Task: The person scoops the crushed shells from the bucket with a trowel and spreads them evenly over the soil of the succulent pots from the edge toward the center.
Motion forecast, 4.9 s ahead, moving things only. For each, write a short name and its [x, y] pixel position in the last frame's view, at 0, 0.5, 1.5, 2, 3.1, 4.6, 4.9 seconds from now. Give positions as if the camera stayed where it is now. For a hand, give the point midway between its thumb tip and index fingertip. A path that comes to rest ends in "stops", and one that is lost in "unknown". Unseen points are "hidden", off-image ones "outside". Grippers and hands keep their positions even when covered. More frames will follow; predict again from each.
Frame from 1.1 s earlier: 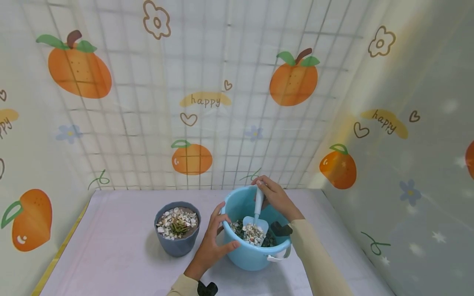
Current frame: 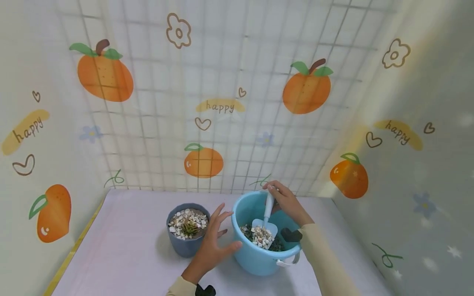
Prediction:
light blue plastic trowel: [265, 221] [269, 216] [239, 197] [224, 201] stops
left hand: [251, 222] [232, 211] [197, 213] [196, 220] [198, 229] stops
right hand: [279, 186] [284, 182] [257, 166] [245, 171] [243, 174] stops

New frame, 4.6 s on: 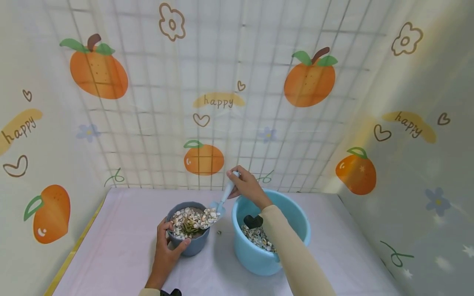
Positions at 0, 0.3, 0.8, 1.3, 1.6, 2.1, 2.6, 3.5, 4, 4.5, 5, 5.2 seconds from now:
light blue plastic trowel: [222, 202] [222, 202] [222, 202] [221, 202] [221, 203] [221, 202] [220, 202] [218, 200] [219, 198] [218, 195] stops

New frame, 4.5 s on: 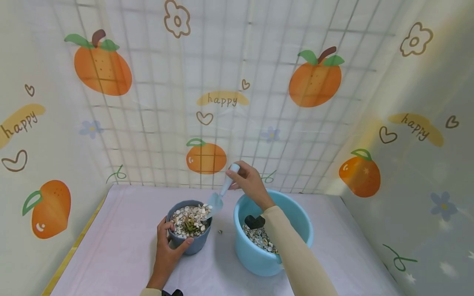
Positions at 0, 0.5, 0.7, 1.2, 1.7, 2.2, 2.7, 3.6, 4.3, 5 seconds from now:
light blue plastic trowel: [221, 195] [220, 194] [220, 193] [219, 192] [218, 191] [218, 191] [218, 190] [247, 181] [275, 196] [264, 222]
left hand: [200, 228] [200, 228] [201, 229] [201, 229] [202, 229] [203, 229] [203, 230] [204, 226] [233, 222] [262, 231]
right hand: [243, 170] [243, 170] [244, 169] [243, 168] [243, 168] [245, 165] [247, 165] [281, 155] [297, 167] [283, 200]

